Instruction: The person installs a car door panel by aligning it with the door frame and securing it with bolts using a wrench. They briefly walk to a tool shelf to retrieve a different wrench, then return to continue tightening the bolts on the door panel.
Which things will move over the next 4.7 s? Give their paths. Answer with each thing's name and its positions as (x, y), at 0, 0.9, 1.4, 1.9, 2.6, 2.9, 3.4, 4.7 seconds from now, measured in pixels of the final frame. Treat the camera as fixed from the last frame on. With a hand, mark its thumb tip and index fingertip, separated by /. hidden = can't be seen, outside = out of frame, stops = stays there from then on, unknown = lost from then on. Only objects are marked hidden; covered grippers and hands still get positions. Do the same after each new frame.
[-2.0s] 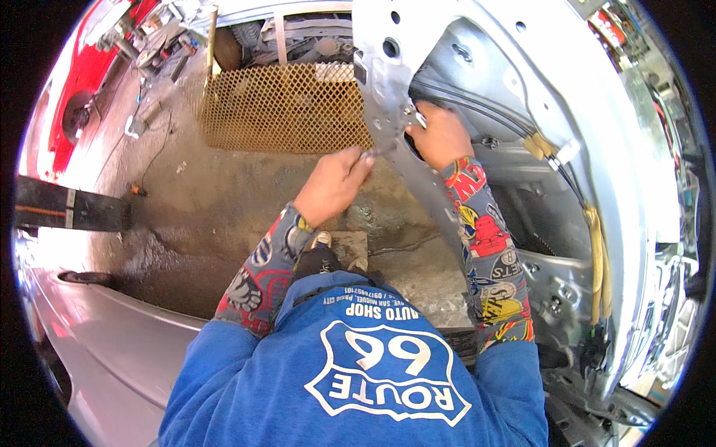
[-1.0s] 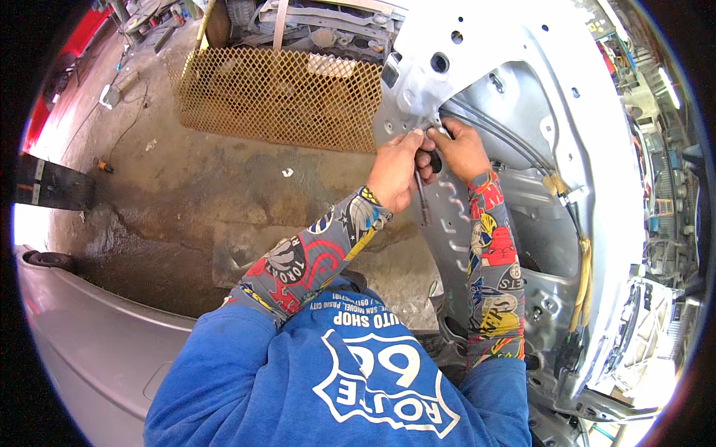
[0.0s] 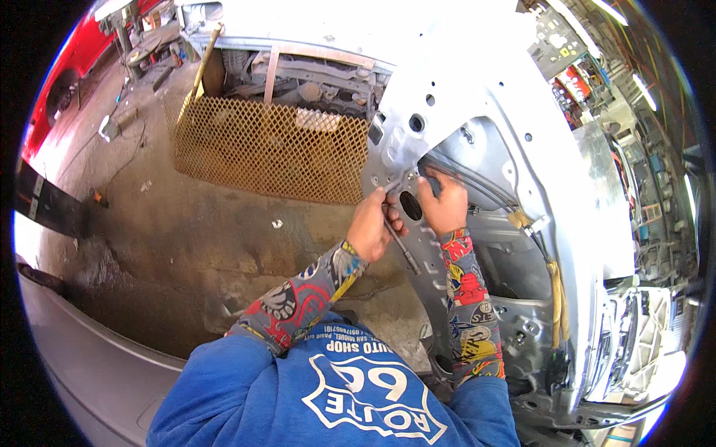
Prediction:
T-handle socket wrench: (395, 237) (438, 308) (438, 278) (414, 282) (375, 288) (387, 293) (393, 303) (406, 296)
left hand: (384, 189)/(396, 202) (447, 276)/(447, 289) (450, 277)/(443, 286) (395, 289)/(393, 279) (424, 271)/(427, 271) (425, 280)/(427, 268) (430, 289)/(428, 277) (445, 277)/(440, 284)
right hand: (421, 179)/(428, 169) (472, 277)/(476, 261) (460, 267)/(463, 264) (425, 265)/(430, 260) (374, 435)/(373, 432) outside outside outside

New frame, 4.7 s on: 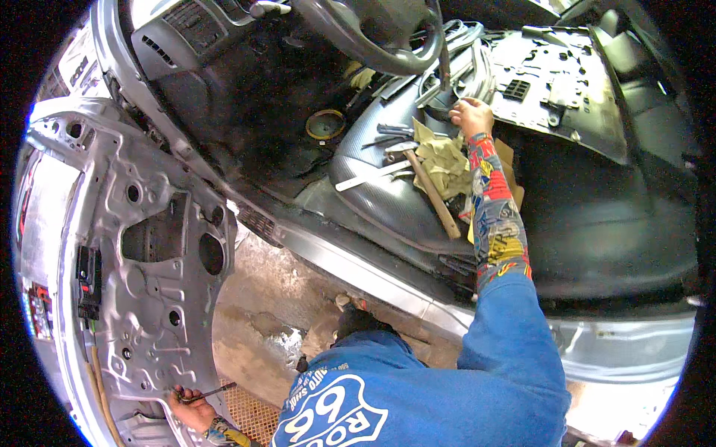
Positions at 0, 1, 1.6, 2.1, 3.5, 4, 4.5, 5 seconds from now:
T-handle socket wrench: (204, 394) (203, 386) (206, 383) (212, 391) outside outside outside outside
long metal window guide rail: (446, 80) (454, 64) (494, 108) (388, 170) outside outside (194, 399) (183, 446)
left hand: (169, 391)/(175, 388) (170, 389)/(172, 383) (171, 387)/(175, 382) (178, 392)/(180, 386) outside outside outside outside
right hand: (462, 101)/(457, 98) (445, 59)/(450, 68) (496, 104)/(474, 100) (376, 227)/(356, 204) outside outside (195, 380)/(196, 376) (179, 434)/(167, 434)

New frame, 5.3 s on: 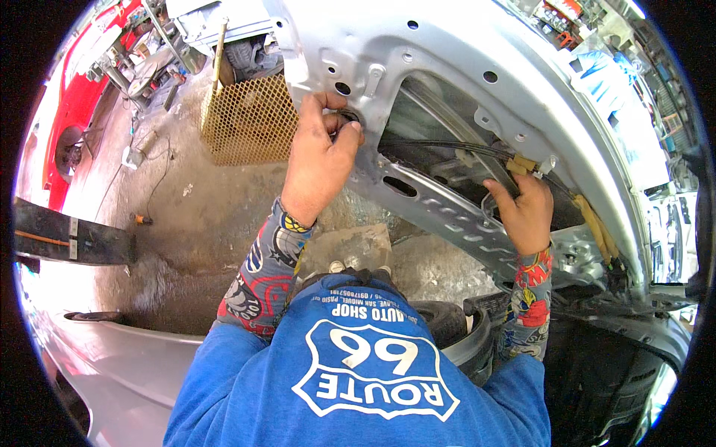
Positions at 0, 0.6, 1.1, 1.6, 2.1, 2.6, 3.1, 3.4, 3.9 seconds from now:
T-handle socket wrench: (339, 118) (343, 122) (349, 127) (363, 141) (392, 169) (397, 168) (399, 169) (397, 168) (392, 177)
long metal window guide rail: (472, 143) (479, 132) (460, 134) (453, 127) (428, 122) (428, 118) (428, 111) (434, 98) (441, 97)
left hand: (354, 124)/(340, 103) (359, 124)/(355, 110) (366, 125)/(360, 107) (381, 141)/(374, 123) (412, 168)/(395, 141) (420, 168)/(400, 143) (423, 168)/(404, 143) (416, 167)/(406, 142) (404, 176)/(393, 147)
right hand: (490, 183)/(503, 174) (501, 169)/(518, 174) (461, 150)/(480, 166) (452, 141)/(466, 128) (434, 144)/(443, 137) (451, 153)/(455, 134) (434, 129)/(441, 112) (429, 120)/(446, 109) (420, 113)/(440, 106)

